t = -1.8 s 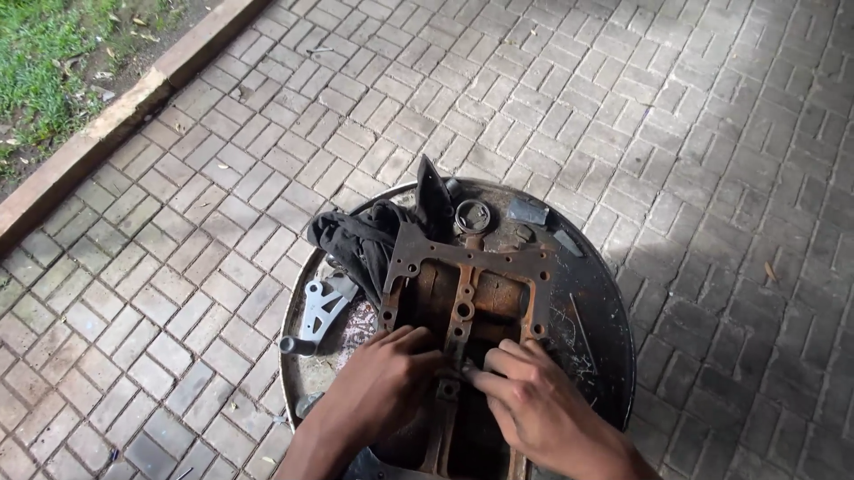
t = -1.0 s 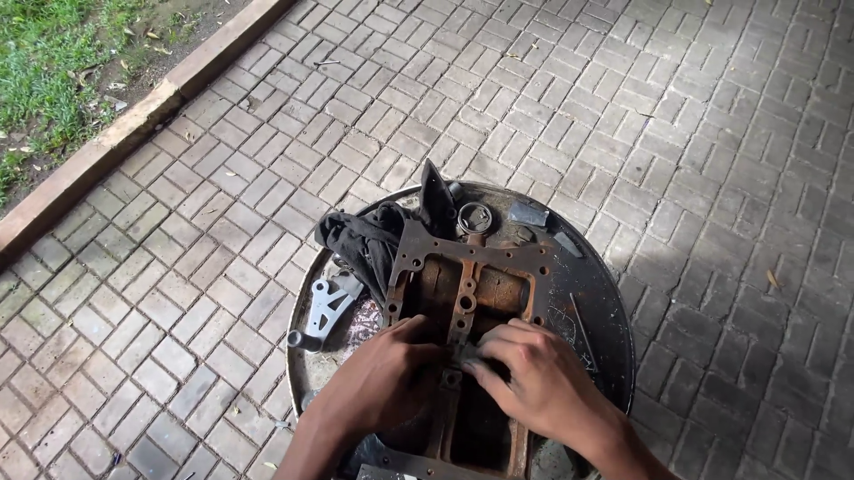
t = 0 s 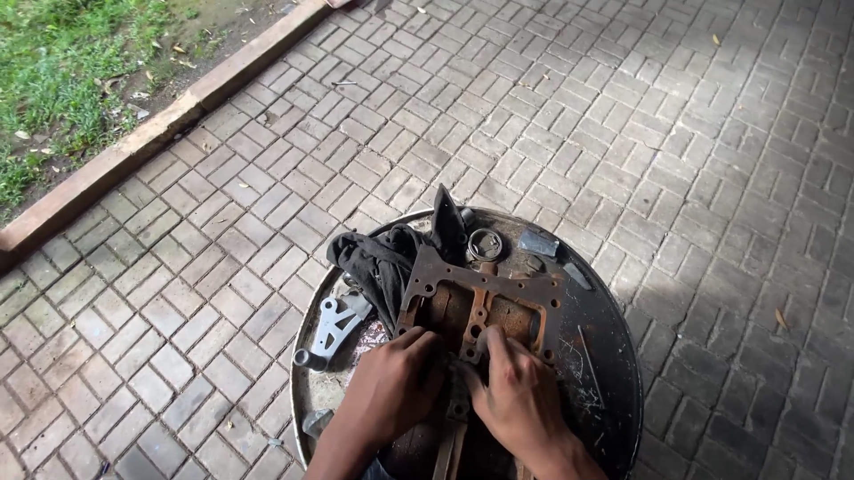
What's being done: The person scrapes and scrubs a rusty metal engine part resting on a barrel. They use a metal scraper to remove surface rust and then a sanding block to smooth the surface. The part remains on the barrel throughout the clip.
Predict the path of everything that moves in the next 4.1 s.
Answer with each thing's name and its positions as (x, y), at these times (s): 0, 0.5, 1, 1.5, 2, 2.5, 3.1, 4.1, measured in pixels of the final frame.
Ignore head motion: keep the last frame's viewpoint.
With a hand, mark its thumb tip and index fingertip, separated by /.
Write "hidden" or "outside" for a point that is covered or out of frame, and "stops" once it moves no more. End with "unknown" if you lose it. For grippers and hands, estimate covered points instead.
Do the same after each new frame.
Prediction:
small grey-green piece of sandpaper: (454, 365) (456, 369) (457, 367) (459, 375) (456, 375) (455, 371) (464, 387) (459, 378)
left hand: (439, 364)/(439, 361) (438, 360)/(439, 345) (434, 356)/(435, 340) (442, 373)/(434, 382) (436, 346)/(449, 338) (437, 344)/(448, 338) (436, 349)/(446, 350) (429, 358)/(437, 355)
right hand: (453, 368)/(477, 354) (477, 369)/(459, 307) (473, 372)/(463, 313) (458, 378)/(454, 322) (457, 379)/(449, 331) (464, 376)/(454, 321) (467, 379)/(455, 324) (484, 377)/(462, 331)

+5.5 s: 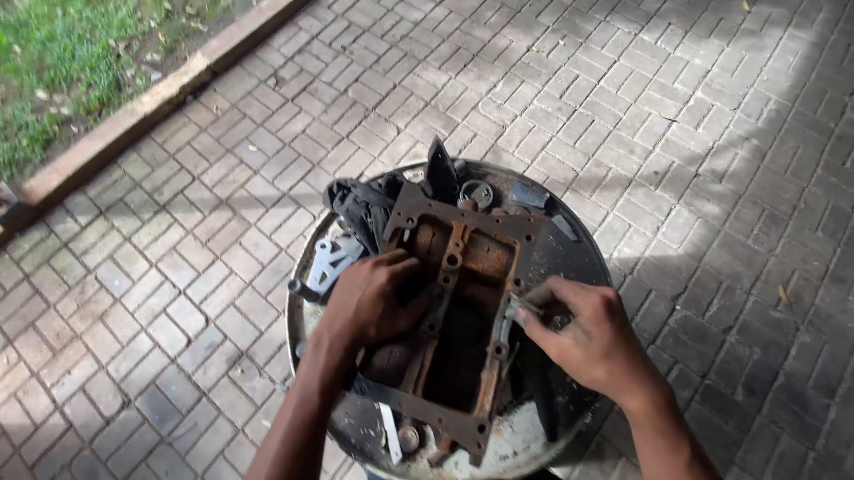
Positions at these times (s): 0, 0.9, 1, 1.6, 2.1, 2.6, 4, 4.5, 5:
small grey-green piece of sandpaper: (528, 308) (435, 291) (429, 285) (432, 287) (434, 290) (439, 291) stops
left hand: (438, 287)/(432, 276) (408, 267)/(411, 270) (405, 269)/(410, 264) (408, 262)/(412, 268) (416, 265)/(414, 266) (415, 270)/(414, 267) (417, 290)/(425, 274) (428, 289)/(433, 270) (422, 293)/(431, 282)
right hand: (523, 318)/(529, 305) (441, 293)/(458, 260) (438, 288)/(461, 240) (446, 292)/(447, 246) (444, 291)/(449, 259) (450, 302)/(464, 256) (460, 302)/(455, 244) (462, 297)/(452, 250) (464, 304)/(455, 254)

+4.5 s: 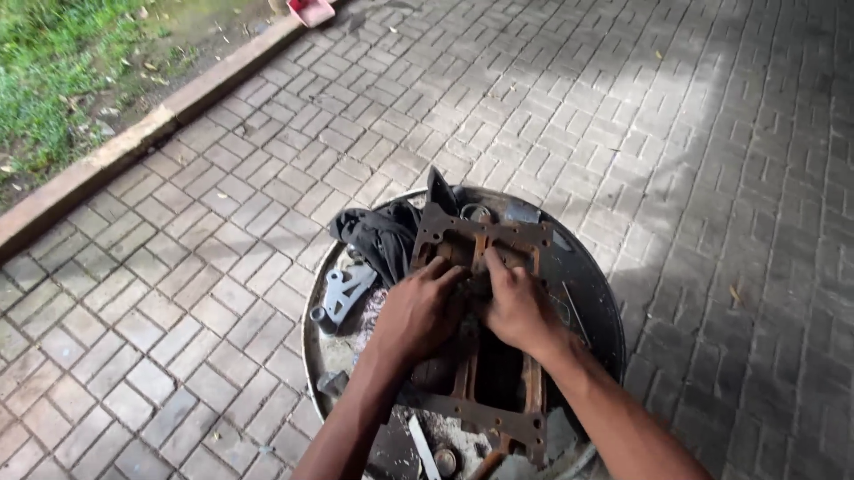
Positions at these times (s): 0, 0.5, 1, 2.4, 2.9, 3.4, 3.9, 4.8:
small grey-green piece of sandpaper: (474, 296) (475, 300) (476, 297) (542, 310) (509, 306) (462, 311) (453, 314) (473, 319)
left hand: (464, 299)/(466, 281) (457, 304)/(464, 292) (465, 303)/(462, 300) (449, 344)/(470, 303) (459, 322)/(463, 306) (436, 319)/(430, 295) (418, 327)/(412, 300) (446, 333)/(463, 322)
right hand: (493, 304)/(477, 262) (494, 312)/(478, 266) (497, 315)/(480, 255) (534, 310)/(531, 298) (501, 310)/(505, 293) (456, 311)/(490, 322) (455, 313)/(482, 315) (504, 336)/(477, 325)

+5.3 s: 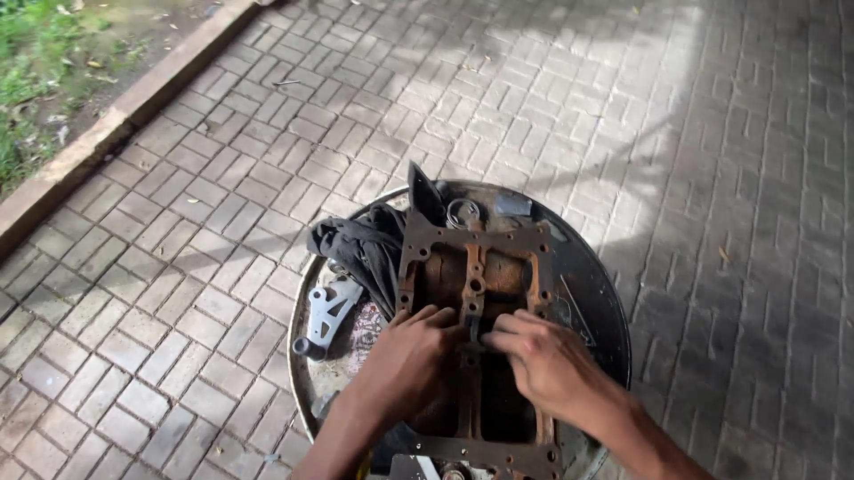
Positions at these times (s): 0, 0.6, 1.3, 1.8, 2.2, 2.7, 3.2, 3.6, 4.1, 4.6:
small grey-green piece of sandpaper: (472, 343) (466, 332) (455, 323) (466, 334) (463, 322) (472, 331) stops
left hand: (434, 347)/(472, 333) (440, 364)/(460, 342) (437, 335)/(441, 322) (450, 350)/(451, 327) (443, 353)/(450, 332) (442, 356)/(463, 330) (458, 343)/(465, 342) (454, 352)/(470, 341) (450, 346)/(471, 342) (463, 350)/(459, 345)
right hand: (516, 340)/(483, 339) (509, 340)/(477, 346) (491, 324)/(459, 323) (500, 334)/(469, 332) (501, 324)/(469, 322) (503, 336)/(473, 336) (496, 344)/(490, 351) (503, 345)/(490, 352) (498, 353)/(488, 361) (503, 343)/(470, 336)

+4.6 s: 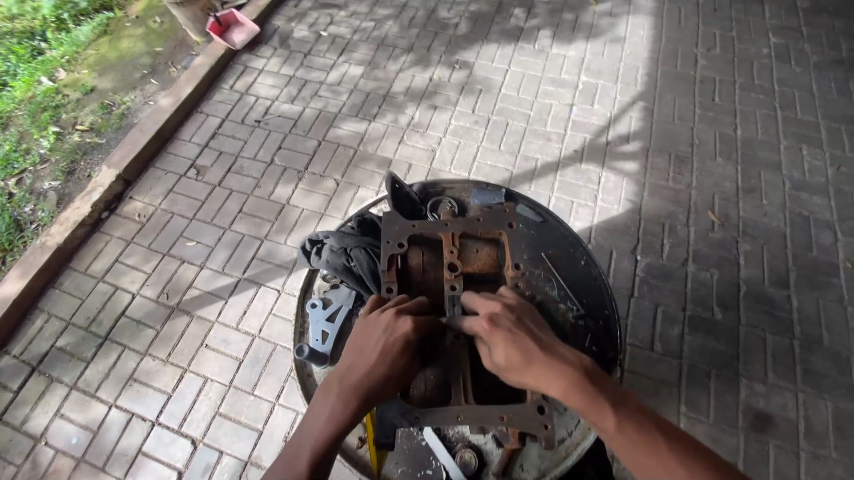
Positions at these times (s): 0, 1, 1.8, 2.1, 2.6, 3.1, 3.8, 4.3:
small grey-green piece of sandpaper: (452, 321) (451, 320) (450, 317) (462, 320) (485, 327) (504, 310) (506, 319) (484, 317)
left hand: (444, 338)/(440, 334) (432, 333)/(433, 342) (426, 337)/(436, 343) (427, 325)/(432, 331) (423, 346)/(437, 327) (424, 335)/(425, 315) (421, 312)/(424, 311) (396, 327)/(403, 324)
right hand: (482, 328)/(451, 326) (488, 333)/(479, 344) (486, 326)/(482, 343) (516, 330)/(483, 332) (503, 333)/(497, 335) (505, 315)/(497, 311) (503, 317)/(497, 316) (486, 319)/(487, 324)

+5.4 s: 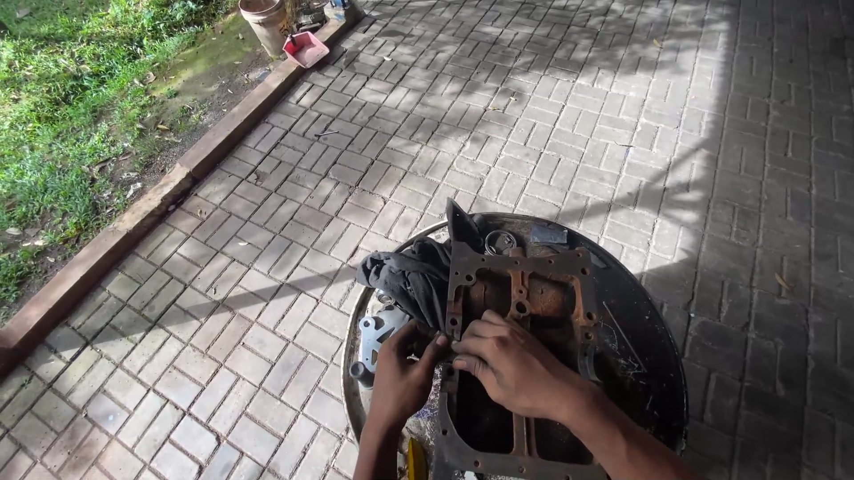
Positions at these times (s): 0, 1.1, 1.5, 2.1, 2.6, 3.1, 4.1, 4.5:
small grey-green piece of sandpaper: (450, 349) (461, 339) (472, 344) (468, 345) (538, 347) (540, 374) (522, 374) (509, 373)
left hand: (447, 336)/(445, 347) (449, 336)/(430, 341) (461, 338)/(447, 334) (463, 336)/(446, 337) (527, 360)/(514, 403) (447, 400)/(440, 391) (438, 397)/(434, 388) (439, 395)/(437, 391)
right hand: (454, 365)/(450, 351) (469, 339)/(478, 324) (502, 306)/(500, 314) (559, 287)/(541, 292) (554, 344)/(550, 346) (522, 387)/(515, 372) (511, 393)/(510, 383) (498, 392)/(513, 379)

